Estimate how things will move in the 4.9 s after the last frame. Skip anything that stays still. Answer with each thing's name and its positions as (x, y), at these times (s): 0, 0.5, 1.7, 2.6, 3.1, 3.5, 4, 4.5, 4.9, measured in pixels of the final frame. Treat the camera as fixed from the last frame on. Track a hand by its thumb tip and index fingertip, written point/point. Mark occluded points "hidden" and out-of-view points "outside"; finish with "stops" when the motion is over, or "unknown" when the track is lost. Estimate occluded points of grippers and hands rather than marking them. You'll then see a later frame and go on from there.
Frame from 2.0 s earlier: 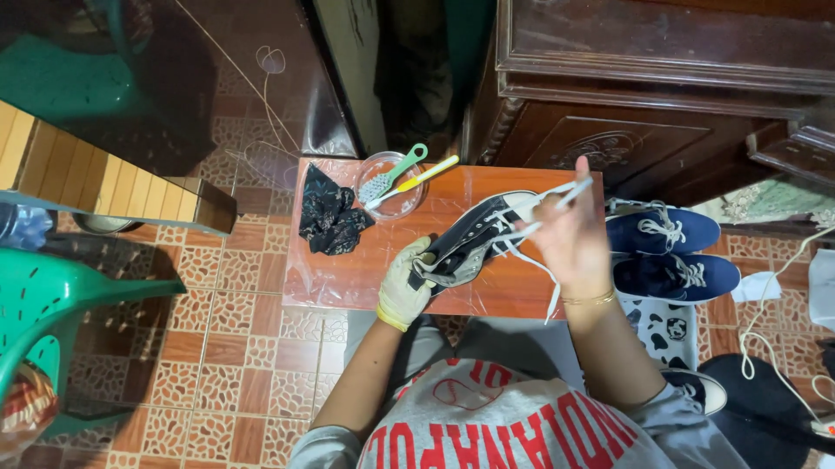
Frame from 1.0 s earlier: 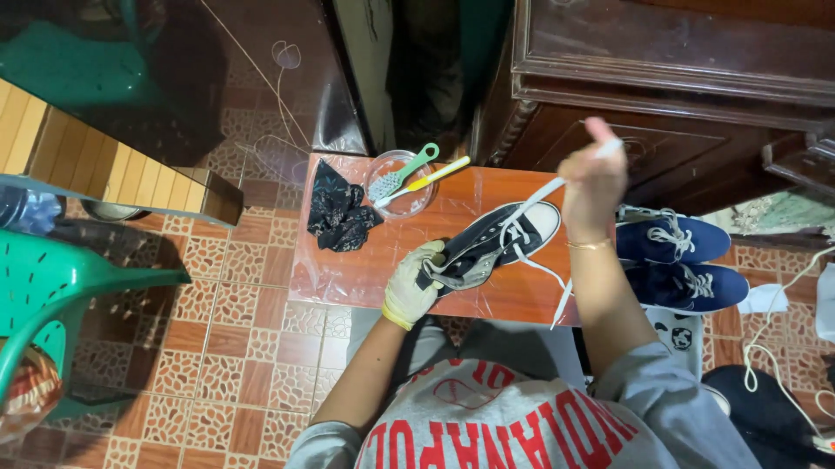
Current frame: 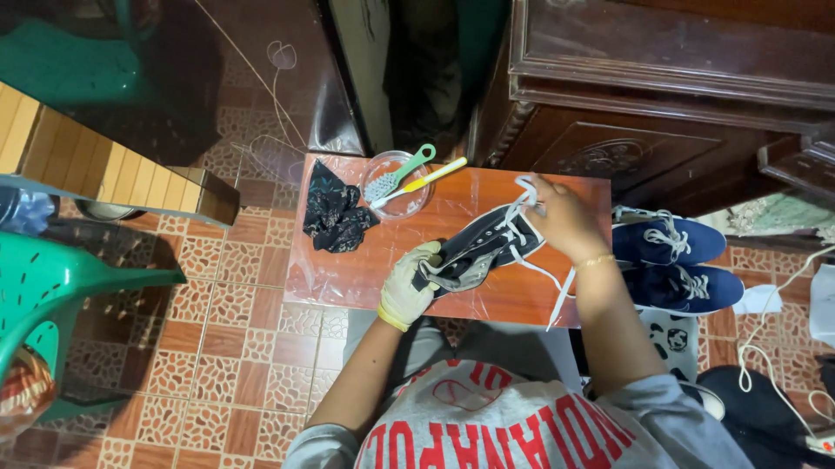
white shoelace: (524, 221) (512, 214) (618, 222) (528, 234) (551, 236) (649, 212) (568, 241) (558, 251) (552, 264)
left hand: (438, 284)/(440, 255) (440, 281)/(441, 256) (441, 275)/(439, 252) (442, 281)/(440, 257) (442, 280)/(442, 260) (445, 277)/(441, 250) (439, 271)/(439, 255) (443, 269)/(438, 257) (435, 250)/(434, 256)
right hand: (523, 211)/(531, 176) (511, 231)/(513, 220) outside (534, 247)/(531, 232) (565, 227)/(563, 221) (676, 190)/(678, 192) (586, 227)/(586, 229) (545, 260)/(558, 235) (548, 223)/(552, 210)

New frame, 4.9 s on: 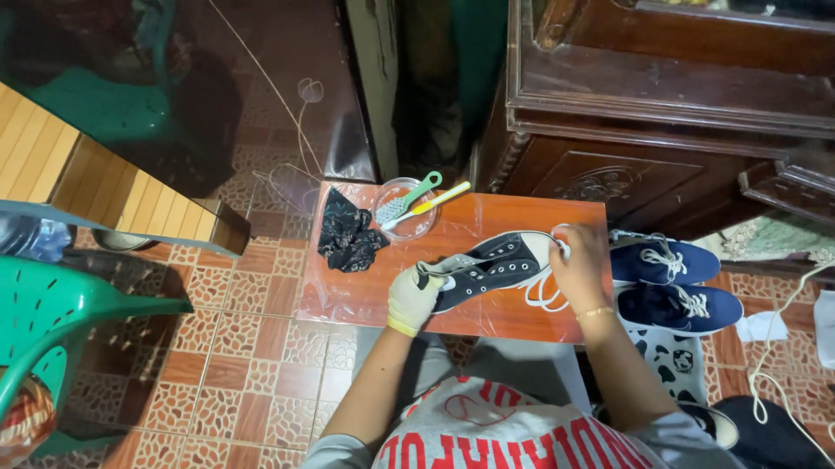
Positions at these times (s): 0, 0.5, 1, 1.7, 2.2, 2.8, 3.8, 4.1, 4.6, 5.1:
yellow and white toothbrush: (425, 206) (420, 207) (446, 199) (511, 207) (577, 273) (572, 273) (549, 267) (543, 265) (557, 256) (558, 267)
left hand: (442, 268)/(441, 274) (446, 277)/(444, 272) (446, 280)/(441, 275) (449, 280)/(440, 273) (452, 287)/(450, 266) stops
right hand: (547, 244)/(550, 231) (450, 199)/(438, 188) (481, 207)/(477, 202) (521, 226)/(519, 227) (585, 299)/(579, 312) (571, 290)/(568, 270) (560, 288)/(553, 268) (555, 283)/(548, 264) (562, 277)/(554, 258) (565, 290)/(561, 275)

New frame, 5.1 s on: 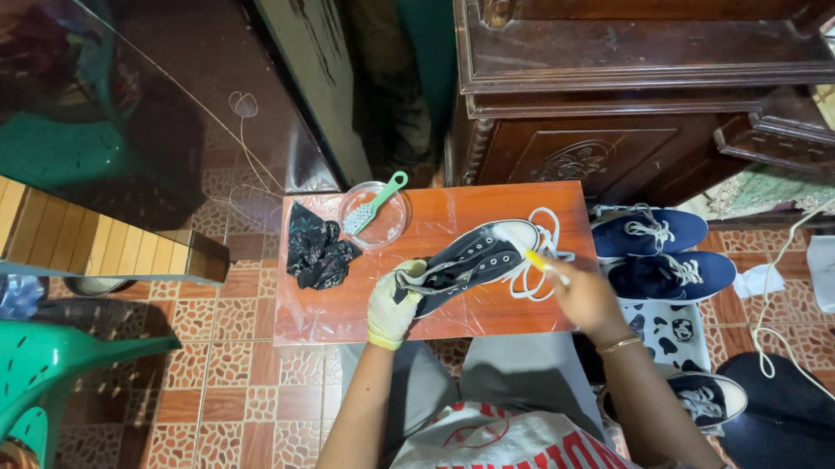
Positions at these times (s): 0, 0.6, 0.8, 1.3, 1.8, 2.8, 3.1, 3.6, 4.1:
black high-top sneaker with white toe cap: (467, 263) (467, 265) (470, 263) (456, 266) (451, 271) (461, 271) stops
yellow and white toothbrush: (535, 258) (554, 253) (540, 261) (505, 256) (444, 232) (534, 261) (538, 257) (515, 270) (507, 269)
left hand: (431, 289)/(425, 267) (433, 289)/(425, 268) (437, 295)/(424, 266) (423, 308)/(433, 297) (426, 306)/(431, 290) (435, 309)/(442, 302) (409, 287)/(403, 266) (426, 301)/(408, 271) (425, 302)/(406, 272)
right hand: (547, 280)/(541, 265) (563, 276)/(562, 266) (554, 277)/(545, 260) (533, 279)/(518, 253) (461, 243)/(444, 232) (553, 280)/(547, 274) (542, 276)/(541, 273) (528, 283)/(533, 278) (524, 281)/(529, 276)

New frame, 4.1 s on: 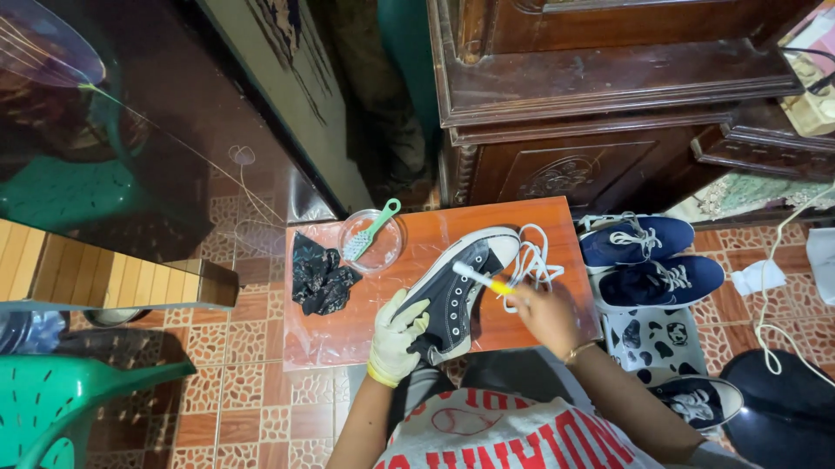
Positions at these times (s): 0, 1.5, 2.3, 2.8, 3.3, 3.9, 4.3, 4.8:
yellow and white toothbrush: (497, 287) (516, 275) (533, 258) (532, 256) (445, 241) (451, 228) (414, 247) (485, 229)
left hand: (422, 322)/(402, 294) (419, 325)/(397, 289) (417, 322)/(395, 290) (421, 323)/(396, 289) (416, 322)/(398, 289) (406, 321)/(389, 289) (404, 318)/(387, 286) (412, 324)/(394, 288)
right hand: (513, 298)/(518, 292) (523, 293)/(526, 288) (534, 273)/(538, 274) (535, 272)/(536, 272) (460, 246)/(467, 245) (464, 239)/(465, 246) (426, 248)/(416, 244) (491, 243)/(489, 239)

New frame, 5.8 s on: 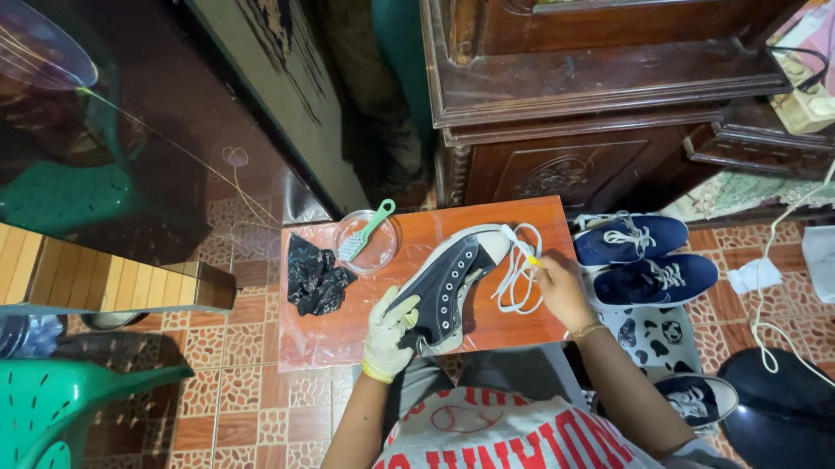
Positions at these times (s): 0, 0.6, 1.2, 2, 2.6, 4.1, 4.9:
black high-top sneaker with white toe cap: (445, 285) (443, 281) (440, 276) (439, 275) (437, 273) (429, 275) (429, 277)
yellow and white toothbrush: (531, 258) (525, 263) (507, 269) (521, 264) (510, 273) (518, 276) (527, 272)
left hand: (410, 322)/(389, 282) (411, 315)/(411, 304) (396, 299)/(405, 298) (401, 305)/(400, 295) (399, 299)/(395, 282) (378, 288)/(375, 283) (378, 286)/(373, 283)

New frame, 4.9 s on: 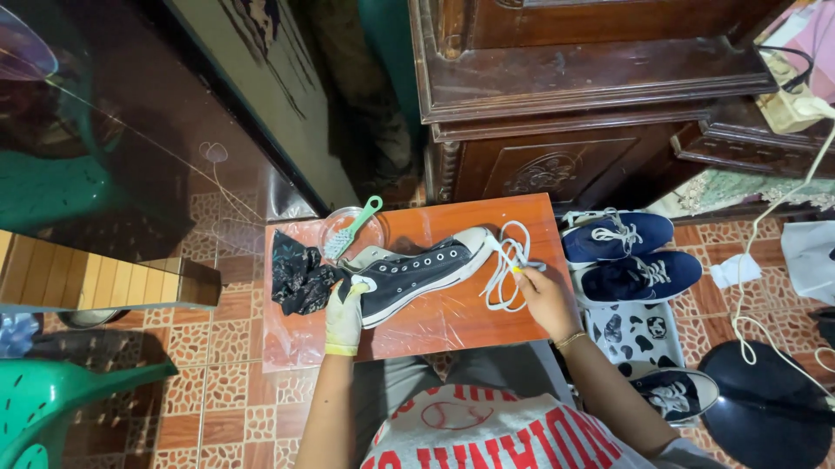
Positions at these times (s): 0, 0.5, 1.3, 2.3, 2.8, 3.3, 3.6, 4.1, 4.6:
black high-top sneaker with white toe cap: (417, 274) (417, 273) (419, 272) (431, 282) (434, 281) (439, 288) (435, 289) stops
yellow and white toothbrush: (515, 268) (503, 286) (507, 273) (506, 278) (498, 266) (510, 256) (491, 264) (474, 275) (484, 257)
left hand: (366, 283)/(360, 280) (364, 282)/(361, 280) (367, 283)/(362, 279) (384, 303)/(383, 282) (404, 315)/(389, 287) (405, 325)/(406, 304) (400, 323)/(387, 284) (403, 319)/(396, 295) (402, 319)/(402, 300)
right hand: (514, 277)/(513, 278) (504, 292)/(503, 289) (508, 283)/(508, 282) (511, 288)/(513, 288) (507, 273)/(507, 275) (511, 265)/(513, 266) (493, 270)/(497, 281) (483, 276)/(488, 286) (485, 265)/(493, 274)

